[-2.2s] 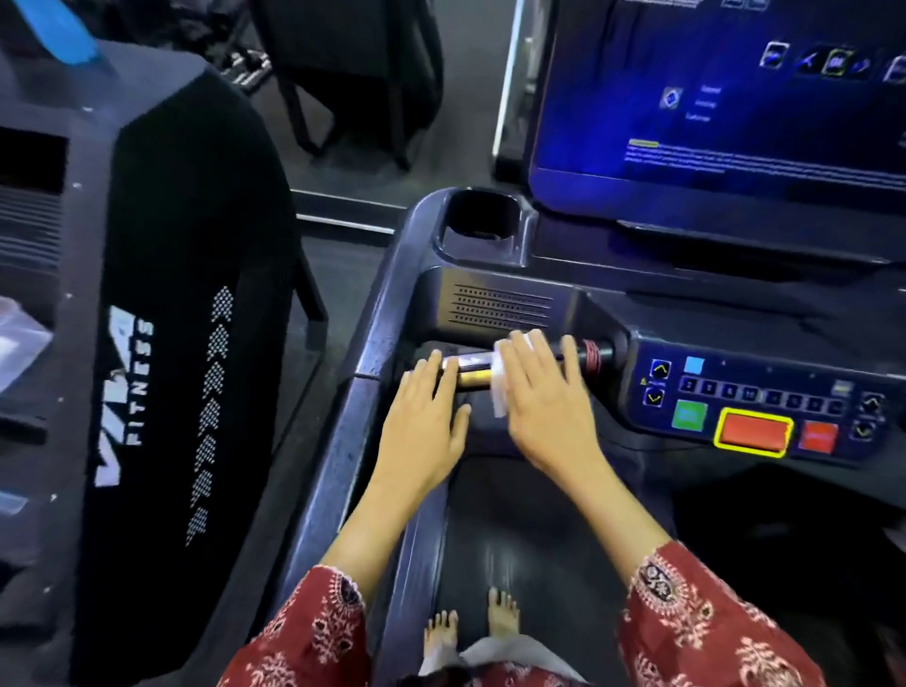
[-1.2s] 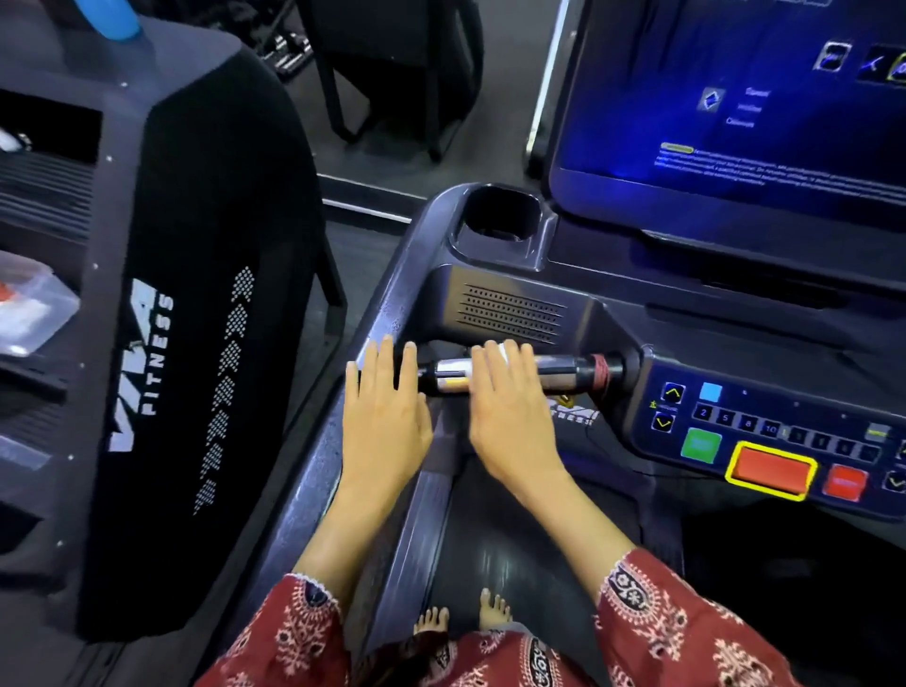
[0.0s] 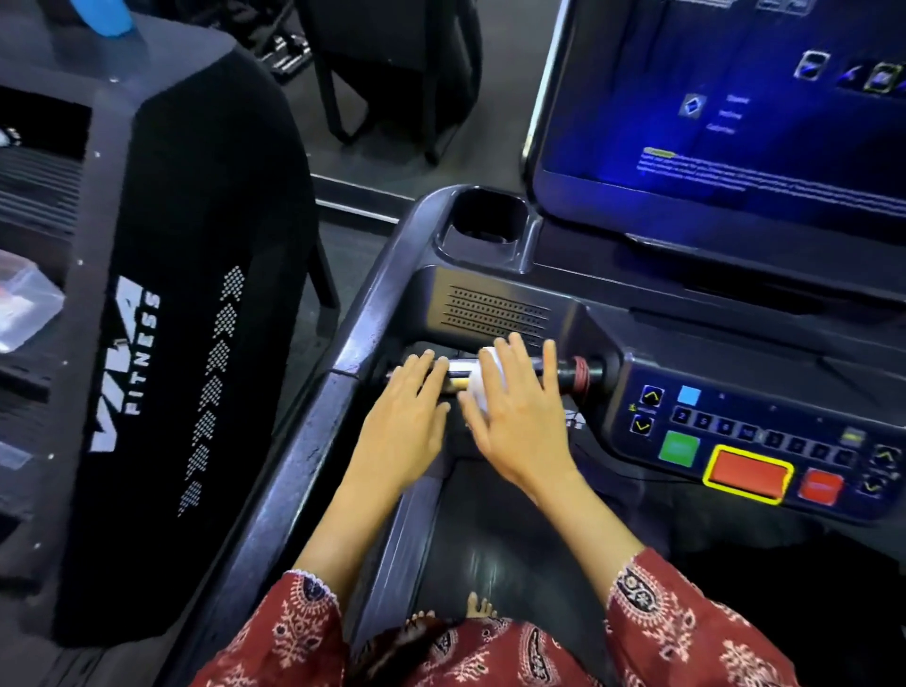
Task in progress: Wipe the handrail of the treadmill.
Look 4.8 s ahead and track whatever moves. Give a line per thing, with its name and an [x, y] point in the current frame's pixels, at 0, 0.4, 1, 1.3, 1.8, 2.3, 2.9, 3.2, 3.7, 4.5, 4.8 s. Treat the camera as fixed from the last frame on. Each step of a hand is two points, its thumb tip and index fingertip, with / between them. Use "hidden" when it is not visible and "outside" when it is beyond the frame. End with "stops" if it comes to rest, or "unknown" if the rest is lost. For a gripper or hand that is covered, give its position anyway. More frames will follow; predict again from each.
white wipe: [486, 374] [528, 367] [507, 371] [486, 384] [458, 382] [452, 400] [453, 380] [508, 386] [505, 380] [479, 371] [587, 381]
left hand: [441, 405]/[434, 372] [480, 396]/[471, 363] [439, 393]/[431, 363] [421, 411]/[413, 375] [415, 419]/[409, 381] [418, 388]/[409, 365] [388, 376]/[397, 344] [426, 374]/[436, 351] [452, 408]/[447, 371] [436, 416]/[438, 373] [519, 405]/[509, 361]
right hand: [476, 389]/[494, 355] [532, 391]/[538, 355] [519, 396]/[507, 355] [491, 385]/[491, 354] [481, 387]/[471, 352] [455, 379]/[463, 373] [445, 347]/[456, 356] [513, 370]/[534, 376] [520, 386]/[523, 353] [497, 389]/[489, 356] [608, 400]/[591, 373]

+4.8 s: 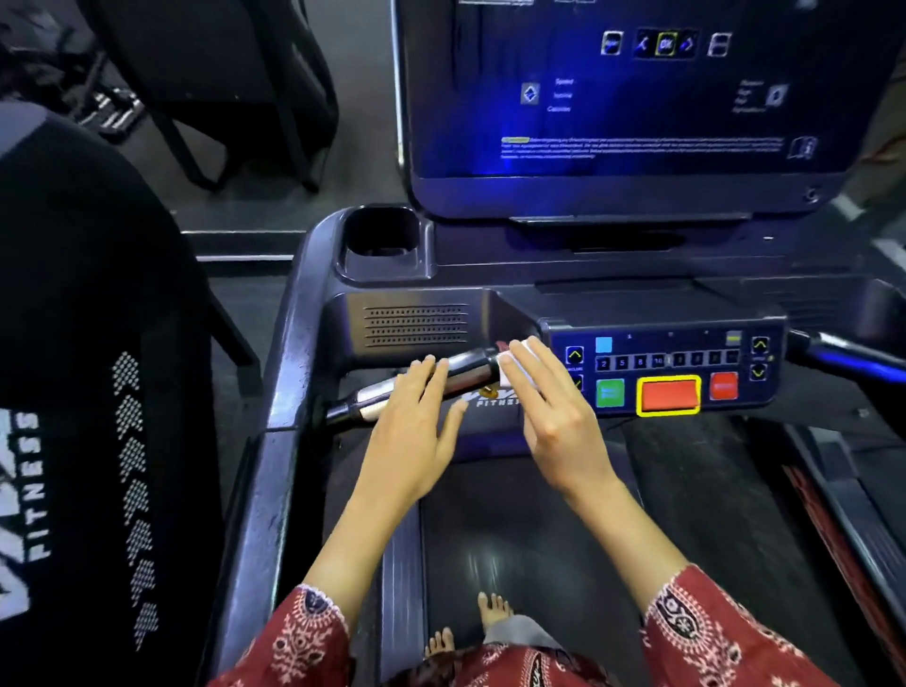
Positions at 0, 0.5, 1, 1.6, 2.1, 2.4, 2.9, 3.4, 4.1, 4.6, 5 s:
white wipe: [515, 360] [713, 373] [864, 364] [781, 355] [855, 364] [884, 372] [871, 367] [895, 369] [875, 348] [784, 344] [794, 351]
left hand: [462, 402]/[441, 364] [661, 368]/[639, 329] [818, 364]/[788, 327] [803, 336]/[781, 311] [830, 347]/[792, 329] [809, 377]/[812, 346] [843, 358]/[818, 341] [793, 371]/[810, 340] [785, 354]/[794, 332] [795, 330]/[765, 307] [799, 327]/[767, 307]
right hand: [537, 371]/[516, 351] [732, 375]/[742, 343] [878, 362]/[880, 334] [806, 359]/[791, 326] [883, 344]/[854, 345] outside/[895, 351] [893, 373]/[890, 356] outside/[895, 354] [871, 354]/[853, 338] [811, 330]/[785, 319] [821, 329]/[797, 320]

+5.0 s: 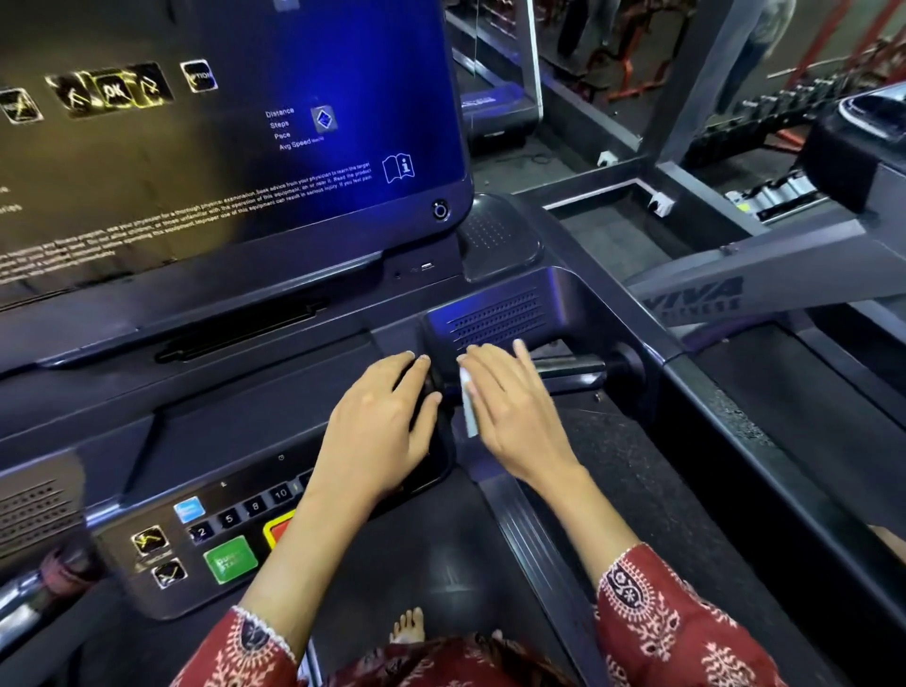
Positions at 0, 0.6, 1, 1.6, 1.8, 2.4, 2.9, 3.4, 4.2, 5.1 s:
white wipe: [469, 397] [477, 371] [555, 380] [492, 362] [507, 367] [549, 383] [575, 377] [595, 380] [553, 392] [488, 375]
left hand: [431, 392]/[416, 364] [452, 392]/[444, 368] [475, 396]/[463, 370] [452, 380]/[436, 365] [451, 380]/[436, 369] [521, 386]/[500, 375] [536, 388]/[523, 367] [512, 395]/[519, 365] [482, 399]/[494, 374] [444, 398]/[433, 365]
right hand: [477, 371]/[472, 354] [477, 405]/[471, 369] [561, 395]/[571, 355] [504, 358]/[492, 357] [481, 362]/[473, 365] [569, 358]/[559, 349] [588, 386]/[583, 353] [599, 388]/[614, 359] [550, 392]/[590, 391] [488, 394]/[479, 363]

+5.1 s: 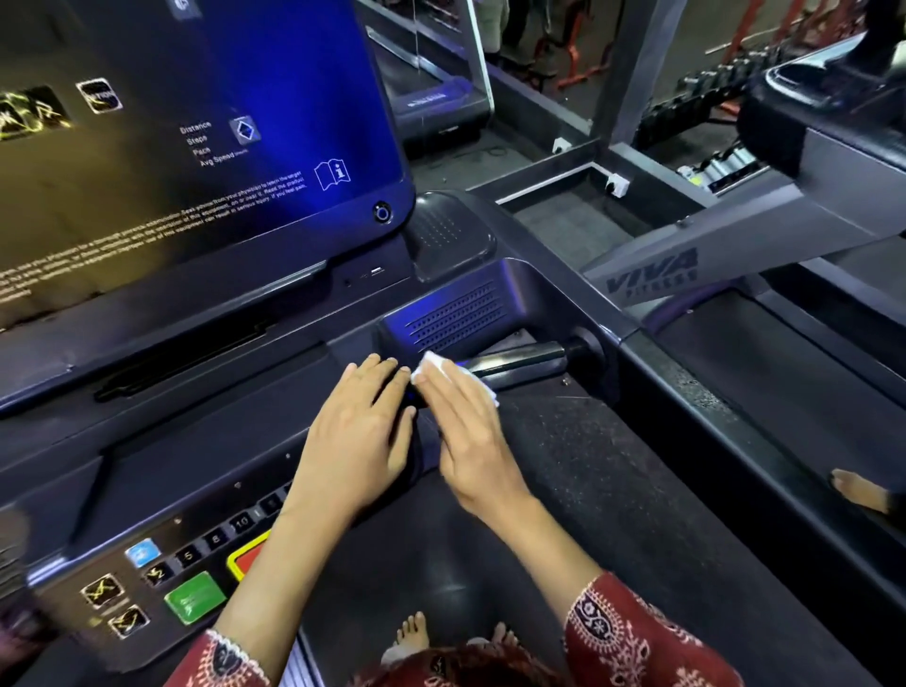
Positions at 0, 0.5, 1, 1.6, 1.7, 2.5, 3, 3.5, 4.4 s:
white wipe: [447, 374] [499, 372] [579, 361] [560, 307] [553, 284] [594, 320] [656, 380] [716, 413] [776, 486]
left hand: [403, 403]/[391, 370] [441, 386]/[429, 367] [525, 379]/[516, 363] [517, 302]/[510, 262] [515, 292]/[507, 254] [564, 292]/[555, 275] [625, 348]/[624, 327] [649, 368]/[647, 344] [731, 447]/[738, 419]
right hand: [450, 393]/[437, 363] [507, 346]/[504, 333] [598, 359]/[586, 339] [562, 307]/[570, 263] [554, 284]/[560, 248] [606, 310]/[609, 295] [677, 388]/[680, 386] [717, 415]/[731, 405] [824, 494]/[835, 482]

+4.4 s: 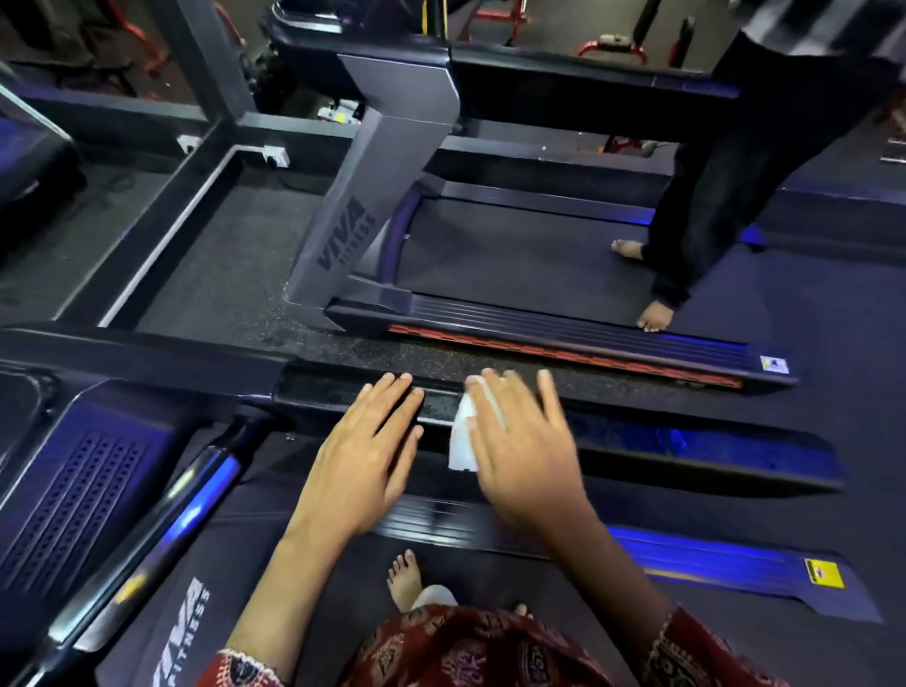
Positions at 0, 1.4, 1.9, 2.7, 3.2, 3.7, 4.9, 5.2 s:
white wipe: [470, 422] [706, 428] [766, 457] [751, 442] [642, 425] [592, 441] [313, 395] [367, 401]
left hand: [416, 426]/[413, 389] [612, 456]/[598, 413] [685, 462]/[659, 413] [677, 474]/[663, 425] [603, 458]/[585, 412] [484, 439]/[470, 397] [257, 411]/[253, 381] [276, 417]/[273, 383]
right hand: [495, 409]/[503, 381] [706, 451]/[700, 418] [800, 436]/[789, 414] [737, 462]/[744, 424] [649, 460]/[646, 417] [600, 445]/[595, 407] [320, 383]/[342, 353] [372, 411]/[384, 371]

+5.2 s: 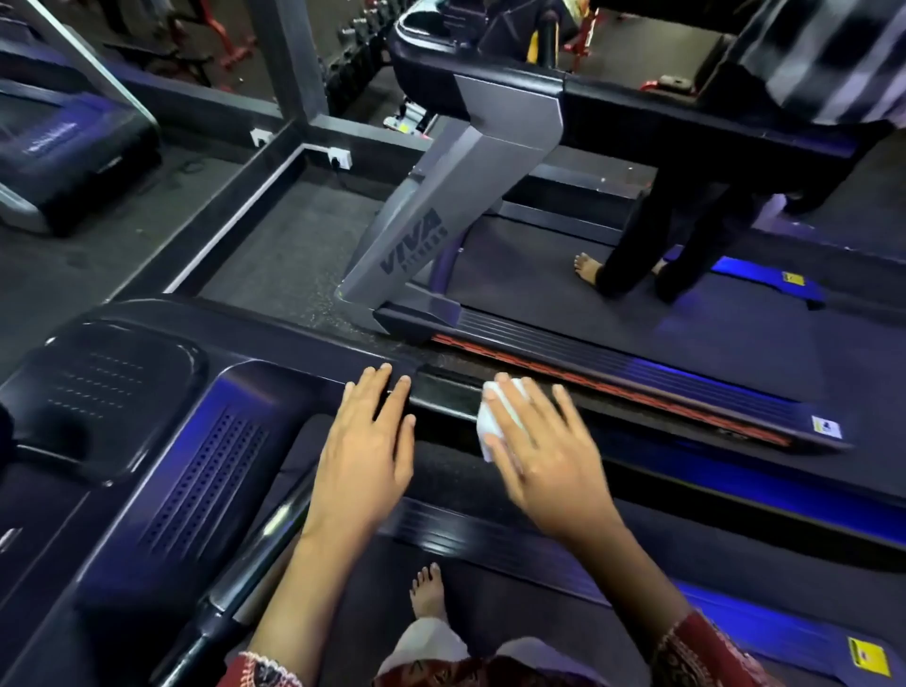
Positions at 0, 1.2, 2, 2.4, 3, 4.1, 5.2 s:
white wipe: [495, 414] [738, 515] [878, 557] [853, 538] [901, 568] [791, 521] [788, 518]
left hand: [411, 418]/[401, 383] [660, 521]/[671, 488] [681, 514]/[698, 492] [729, 522]/[759, 509] [723, 521]/[752, 510] [654, 503]/[667, 485] [631, 495]/[640, 480]
right hand: [506, 426]/[510, 386] [709, 524]/[761, 501] [810, 539]/[859, 535] [848, 551]/[900, 550] [834, 555]/[891, 551] [758, 519]/[799, 520] [739, 510]/[773, 514]

